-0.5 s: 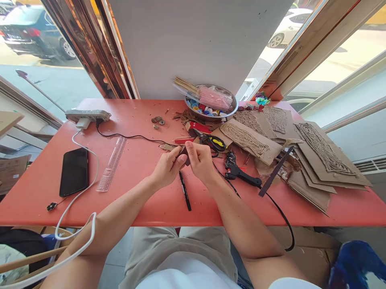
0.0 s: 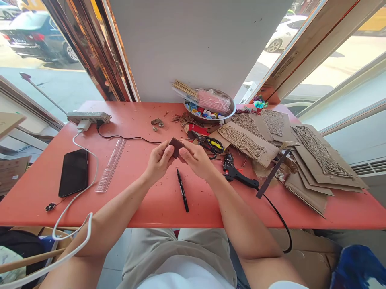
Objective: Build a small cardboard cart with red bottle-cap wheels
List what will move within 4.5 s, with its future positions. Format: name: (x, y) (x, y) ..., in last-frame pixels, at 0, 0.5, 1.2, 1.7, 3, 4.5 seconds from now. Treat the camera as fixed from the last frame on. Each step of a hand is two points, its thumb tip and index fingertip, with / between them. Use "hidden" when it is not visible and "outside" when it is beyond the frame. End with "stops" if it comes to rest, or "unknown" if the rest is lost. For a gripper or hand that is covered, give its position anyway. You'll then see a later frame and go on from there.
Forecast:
brown cardboard strip: (176, 148) (178, 152) (170, 154) (170, 157) (173, 154) (174, 145)
left hand: (177, 144)/(172, 156) (181, 152)/(170, 164) (166, 144)/(164, 159) (168, 146)/(167, 160) (172, 150)/(159, 166) (173, 155)/(171, 144)
right hand: (180, 147)/(183, 158) (173, 146)/(182, 159) (165, 158)/(177, 168) (165, 159)/(174, 172) (164, 158)/(176, 171) (165, 150)/(169, 143)

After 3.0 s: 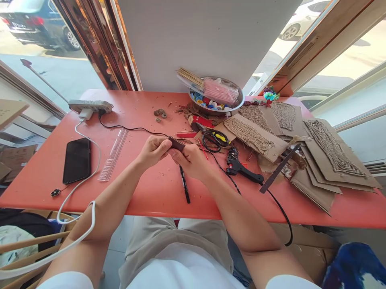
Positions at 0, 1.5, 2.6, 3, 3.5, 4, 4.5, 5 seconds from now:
brown cardboard strip: (176, 145) (178, 137) (159, 158) (159, 159) (159, 159) (160, 158) (159, 153) (157, 149)
left hand: (176, 139)/(161, 157) (176, 147)/(174, 135) (151, 163)/(154, 154) (151, 163)/(153, 155) (152, 162)/(153, 154) (154, 162)/(153, 153) (152, 154)/(152, 142) (156, 148)/(153, 147)
right hand: (167, 148)/(179, 163) (168, 141)/(172, 135) (163, 162)/(159, 153) (163, 163)/(159, 154) (163, 163)/(159, 155) (163, 163)/(159, 155) (161, 160)/(163, 152) (154, 154)/(164, 148)

